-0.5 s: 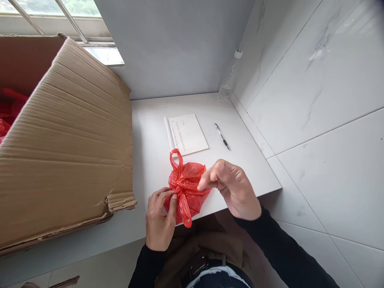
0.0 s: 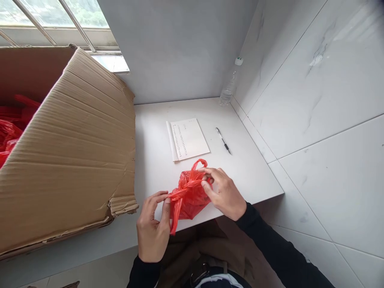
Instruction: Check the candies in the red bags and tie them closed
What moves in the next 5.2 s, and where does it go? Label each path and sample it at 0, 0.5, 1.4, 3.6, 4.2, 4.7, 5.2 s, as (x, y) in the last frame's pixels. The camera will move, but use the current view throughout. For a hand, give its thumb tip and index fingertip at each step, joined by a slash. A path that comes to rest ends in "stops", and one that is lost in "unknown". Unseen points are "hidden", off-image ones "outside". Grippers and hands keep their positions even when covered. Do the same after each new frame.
red plastic bag of candies: (191, 194) (195, 193) (207, 185) (185, 205) (192, 205) stops
left hand: (168, 202)/(171, 198) (177, 195)/(178, 190) (202, 188)/(206, 171) (161, 216)/(152, 195) (178, 217)/(172, 194) (174, 214)/(167, 193) (177, 214)/(169, 192)
right hand: (207, 182)/(199, 172) (214, 178)/(214, 178) (233, 172)/(232, 179) (197, 219)/(190, 214) (209, 201)/(201, 187) (214, 191)/(215, 184) (198, 206)/(201, 199)

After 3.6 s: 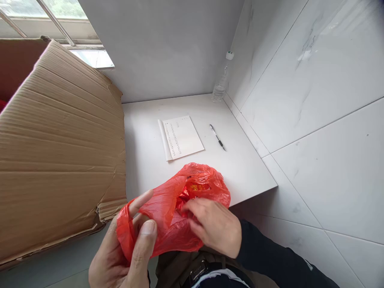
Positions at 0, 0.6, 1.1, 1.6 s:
red plastic bag of candies: (179, 206) (186, 205) stops
left hand: (151, 221)/(142, 198) (170, 220)/(164, 196) (165, 218)/(158, 195) (169, 217)/(160, 194)
right hand: (192, 218)/(185, 214) (205, 200)/(196, 186) (209, 189)/(210, 182) (193, 205)/(196, 198)

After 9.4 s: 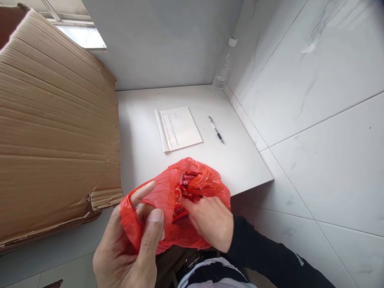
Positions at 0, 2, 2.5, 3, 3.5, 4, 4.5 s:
red and gold snack packet: (178, 201) (185, 196) (187, 202) (181, 213) stops
right hand: (195, 212)/(183, 201) (198, 200)/(189, 191) (196, 202)/(190, 194) (195, 222)/(182, 211) (189, 195)/(191, 202) (184, 198)/(182, 190) (194, 187)/(188, 189)

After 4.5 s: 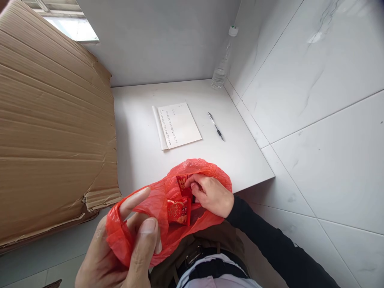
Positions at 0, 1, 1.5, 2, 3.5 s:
dark red candy packet with gold picture: (184, 185) (183, 188) (185, 188) (181, 183) (170, 199)
right hand: (192, 186)/(186, 189) (185, 189)/(186, 180) (187, 186)/(190, 179) (192, 183)/(191, 180) (185, 192)/(188, 190)

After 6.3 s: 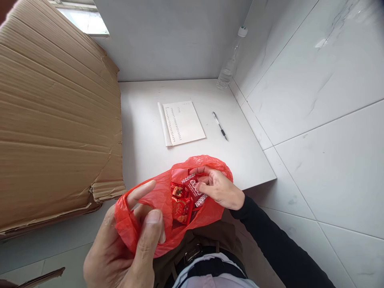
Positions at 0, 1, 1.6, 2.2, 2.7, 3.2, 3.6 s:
red plastic bag of candies: (178, 204) (181, 198) (181, 197) (178, 199) (180, 199) (180, 189) (180, 188)
maroon candy packet with white patterned ends: (195, 190) (181, 172) stops
red and white jujube packet with black character: (195, 191) (195, 191) (195, 191) (188, 181) (191, 178) (188, 183) (182, 204)
left hand: (158, 210)/(143, 186) (164, 209)/(151, 187) (159, 207)/(150, 185) (157, 208)/(148, 186) (159, 208)/(149, 185) (177, 200)/(155, 172) (168, 189)/(154, 172)
right hand: (195, 189)/(190, 175) (202, 169)/(198, 164) (198, 169)/(196, 165) (191, 178)/(186, 176) (193, 177)/(189, 171) (196, 192)/(190, 175) (185, 208)/(181, 202)

